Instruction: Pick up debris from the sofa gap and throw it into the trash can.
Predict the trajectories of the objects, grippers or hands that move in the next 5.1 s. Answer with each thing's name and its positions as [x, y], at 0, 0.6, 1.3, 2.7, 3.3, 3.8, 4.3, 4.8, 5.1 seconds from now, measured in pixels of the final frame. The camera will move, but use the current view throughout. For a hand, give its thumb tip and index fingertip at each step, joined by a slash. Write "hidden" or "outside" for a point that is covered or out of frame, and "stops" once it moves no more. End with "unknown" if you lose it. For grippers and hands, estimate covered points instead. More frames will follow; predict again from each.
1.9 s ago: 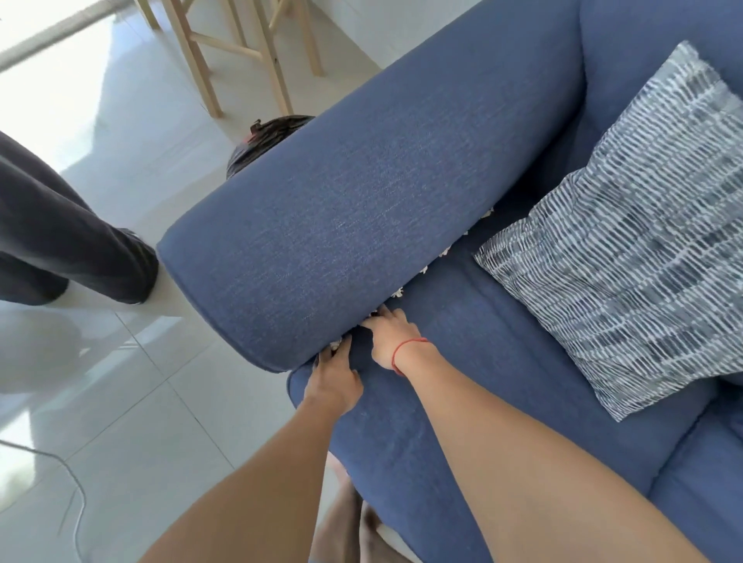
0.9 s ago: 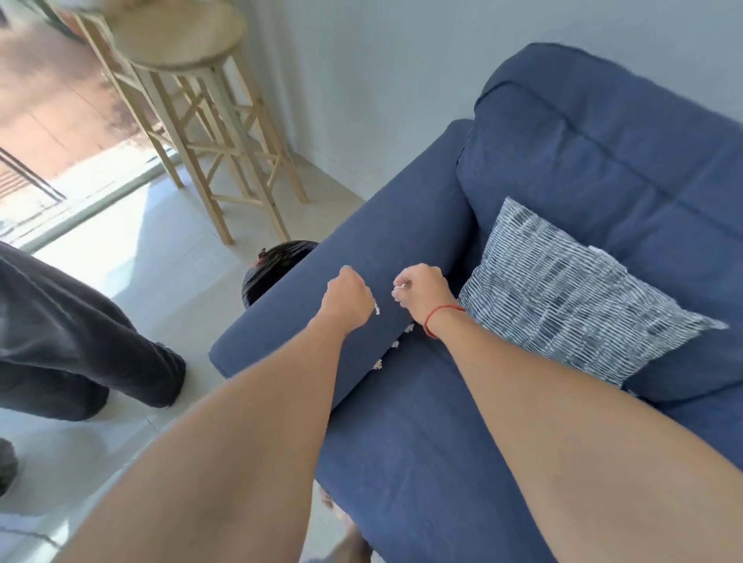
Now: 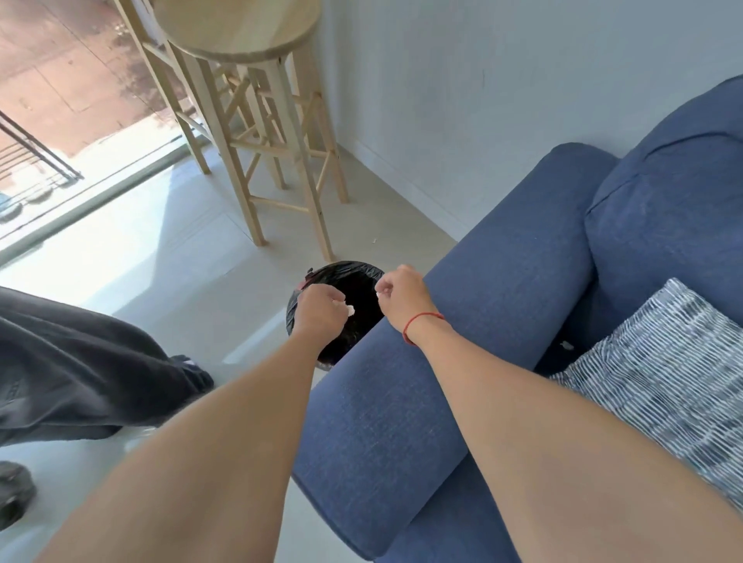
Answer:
white paper scrap: hidden hidden hidden [573, 385] [405, 268] [362, 276] hidden hidden hidden
white paper scrap: hidden hidden hidden [584, 357] [455, 270] [368, 289] hidden hidden hidden
left hand: [332, 304]/[348, 304] [363, 313]/[344, 301] [534, 431]/[511, 416] [552, 381]/[548, 381] [395, 268]/[394, 267] [344, 285]/[352, 287] [456, 280]/[439, 283] [585, 372]/[560, 354] [531, 433]/[524, 433]
right hand: [386, 289]/[378, 293] [412, 304]/[401, 280] [586, 422]/[566, 395] [575, 351]/[567, 341] [455, 268]/[447, 274] [398, 283]/[388, 280] [488, 291]/[494, 271] [620, 376]/[610, 357] [571, 405]/[558, 384]

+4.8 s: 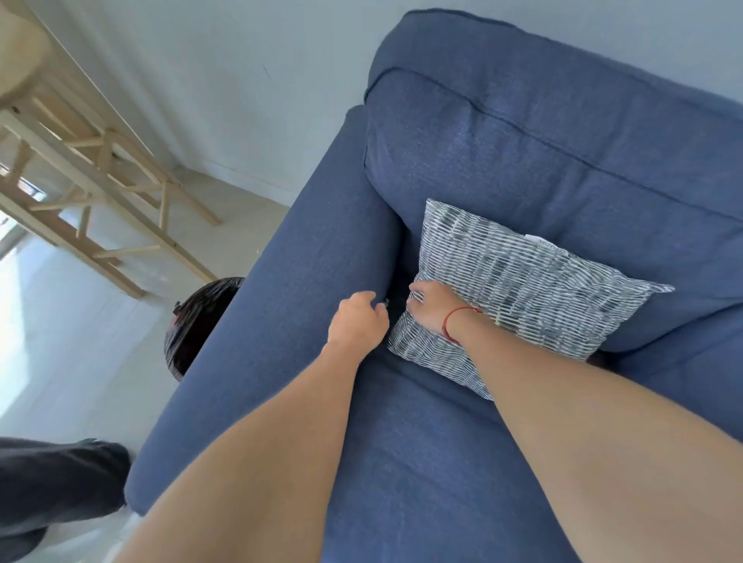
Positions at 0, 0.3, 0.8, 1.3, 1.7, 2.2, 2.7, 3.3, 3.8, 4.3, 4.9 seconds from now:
white paper scrap: [365, 350] [365, 350] [365, 350] [369, 354] [372, 358] [351, 283] [189, 280] [173, 335] hidden hidden hidden
white paper scrap: [375, 329] [375, 329] [379, 328] [383, 327] [386, 327] [388, 274] [252, 260] hidden hidden hidden hidden
left hand: [381, 306]/[370, 298] [377, 375]/[377, 378] [376, 376]/[370, 352] [379, 376]/[366, 349] [376, 376]/[374, 360] [348, 282]/[352, 279] [196, 285]/[200, 285] [162, 312]/[164, 312] [299, 251]/[292, 247] [326, 211]/[293, 212] [325, 214]/[293, 209]
right hand: [411, 299]/[411, 284] [397, 338]/[393, 323] [378, 352]/[370, 348] [375, 350]/[372, 341] [392, 326]/[383, 324] [376, 270]/[385, 288] [248, 260]/[249, 269] [212, 289]/[207, 282] [335, 256]/[333, 253] [386, 301]/[383, 304] [383, 318]/[381, 311]

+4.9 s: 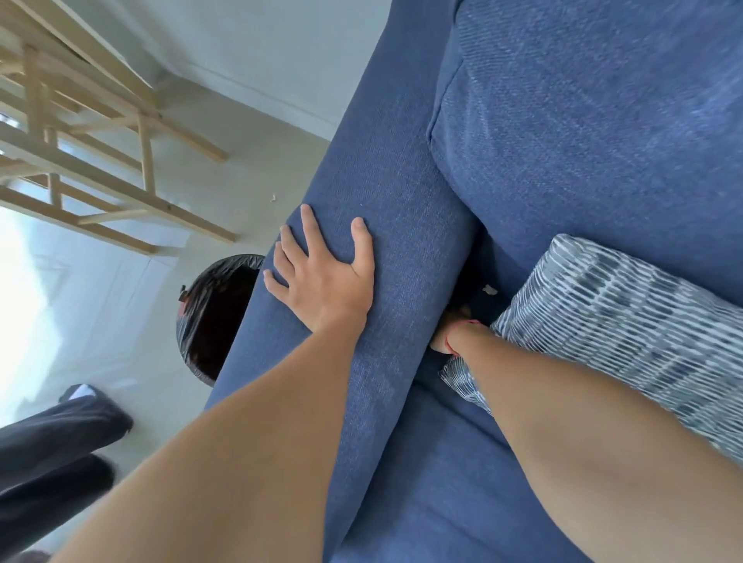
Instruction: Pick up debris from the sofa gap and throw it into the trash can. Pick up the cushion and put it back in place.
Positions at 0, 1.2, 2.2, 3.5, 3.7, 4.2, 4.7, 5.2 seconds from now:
striped cushion: [615, 342] [615, 342] [615, 342] [615, 342] [615, 342] [615, 342] [593, 358] [561, 377]
white paper scrap: hidden [453, 314] [350, 357] hidden hidden hidden hidden hidden
left hand: [357, 225]/[304, 207] [344, 286]/[295, 255] [339, 345]/[344, 342] [202, 347]/[203, 350] [222, 354]/[234, 384] [440, 332]/[399, 289] [660, 374]/[699, 280] [638, 445]/[610, 376]
right hand: [436, 339]/[431, 318] [445, 311]/[437, 308] [398, 331]/[377, 338] [262, 321]/[278, 272] [266, 335]/[274, 282] [532, 339]/[584, 267] [705, 396]/outside [701, 470]/[737, 396]

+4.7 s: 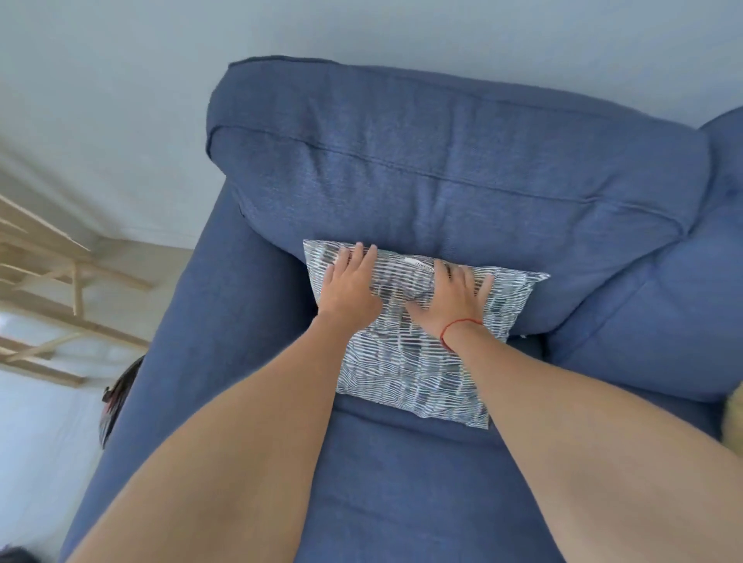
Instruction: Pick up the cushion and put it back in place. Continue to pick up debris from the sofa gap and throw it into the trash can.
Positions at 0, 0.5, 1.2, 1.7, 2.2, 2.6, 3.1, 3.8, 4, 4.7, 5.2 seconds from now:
striped cushion: [412, 331] [409, 357] [391, 398] [384, 501] stops
white paper scrap: [347, 311] [347, 311] [347, 311] [347, 311] [347, 311] [347, 311] [347, 311] [347, 313] [343, 316] [239, 331] [89, 384]
white paper scrap: hidden hidden [375, 320] [375, 320] [375, 320] [375, 320] [375, 320] [378, 319] [378, 319] [295, 297] [115, 346]
left hand: [376, 296]/[370, 243] [382, 340]/[362, 309] [358, 485]/[352, 426] [337, 505]/[330, 453] [362, 412]/[348, 378] [359, 381]/[345, 355] [352, 339]/[348, 320] [354, 330]/[354, 311] [353, 329]/[350, 317] [234, 329]/[235, 326] [84, 385]/[87, 391]
right hand: [407, 302]/[439, 262] [408, 338]/[433, 302] [393, 490]/[407, 414] [376, 527]/[395, 444] [403, 417]/[415, 380] [396, 374]/[404, 344] [377, 351]/[374, 327] [375, 354]/[374, 316] [372, 344]/[375, 318] [299, 304]/[300, 293] [116, 345]/[121, 353]

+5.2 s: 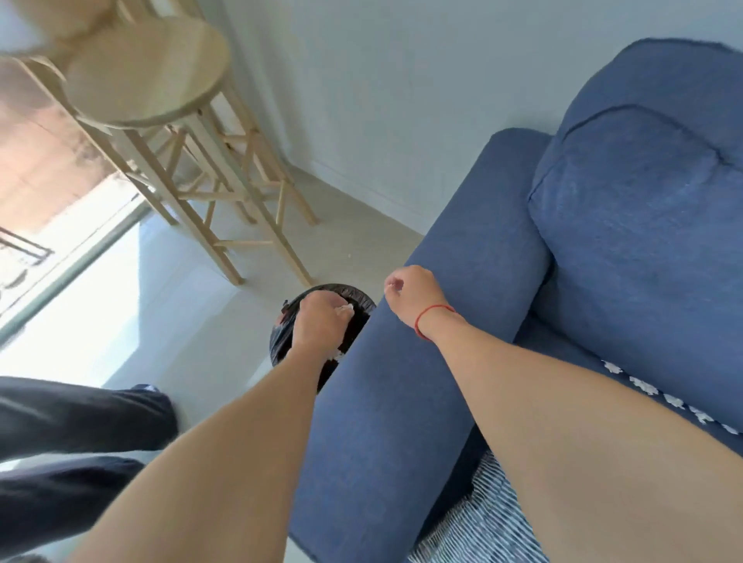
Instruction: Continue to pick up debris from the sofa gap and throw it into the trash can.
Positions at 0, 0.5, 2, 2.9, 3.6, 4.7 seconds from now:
white paper scrap: [347, 309] [274, 311] hidden hidden hidden hidden
white paper scrap: [391, 286] [295, 303] hidden hidden hidden hidden
white paper scrap: [612, 368] [612, 368] [612, 368] hidden [400, 283] hidden
white paper scrap: [643, 385] [643, 385] [643, 385] hidden [449, 275] hidden
left hand: [348, 309]/[352, 317] [262, 313]/[268, 309] [614, 394]/[613, 376] [613, 361]/[607, 359] [404, 285]/[401, 287] [388, 296]/[373, 280]
right hand: [394, 285]/[388, 293] [303, 301]/[295, 295] [647, 424]/[642, 387] [658, 374]/[657, 374] [449, 278]/[446, 282] [429, 286]/[430, 278]

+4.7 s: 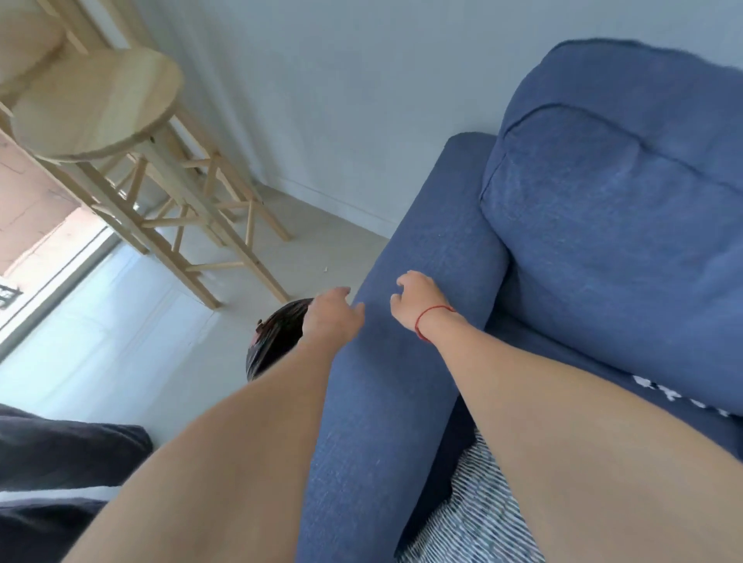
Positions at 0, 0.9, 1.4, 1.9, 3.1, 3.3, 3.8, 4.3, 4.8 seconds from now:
white paper scrap: [642, 382] [642, 382] [642, 382] [638, 388] [580, 331] [498, 301] [313, 295] [279, 317] hidden
white paper scrap: [670, 394] [670, 394] [670, 394] [660, 388] [619, 324] [531, 293] [344, 284] [290, 312] hidden
left hand: [359, 305]/[346, 290] [643, 390]/[625, 366] [652, 411]/[664, 380] [641, 417]/[636, 379] [586, 327]/[580, 336] [502, 297]/[500, 306] [317, 291]/[309, 299] [258, 320]/[257, 310] [323, 308]/[323, 324]
right hand: [399, 292]/[401, 284] [690, 410]/[685, 391] [695, 443]/[682, 388] [677, 423]/[659, 384] [618, 323]/[611, 329] [533, 289]/[529, 299] [344, 280]/[343, 292] [303, 310]/[299, 324] [366, 295]/[365, 281]

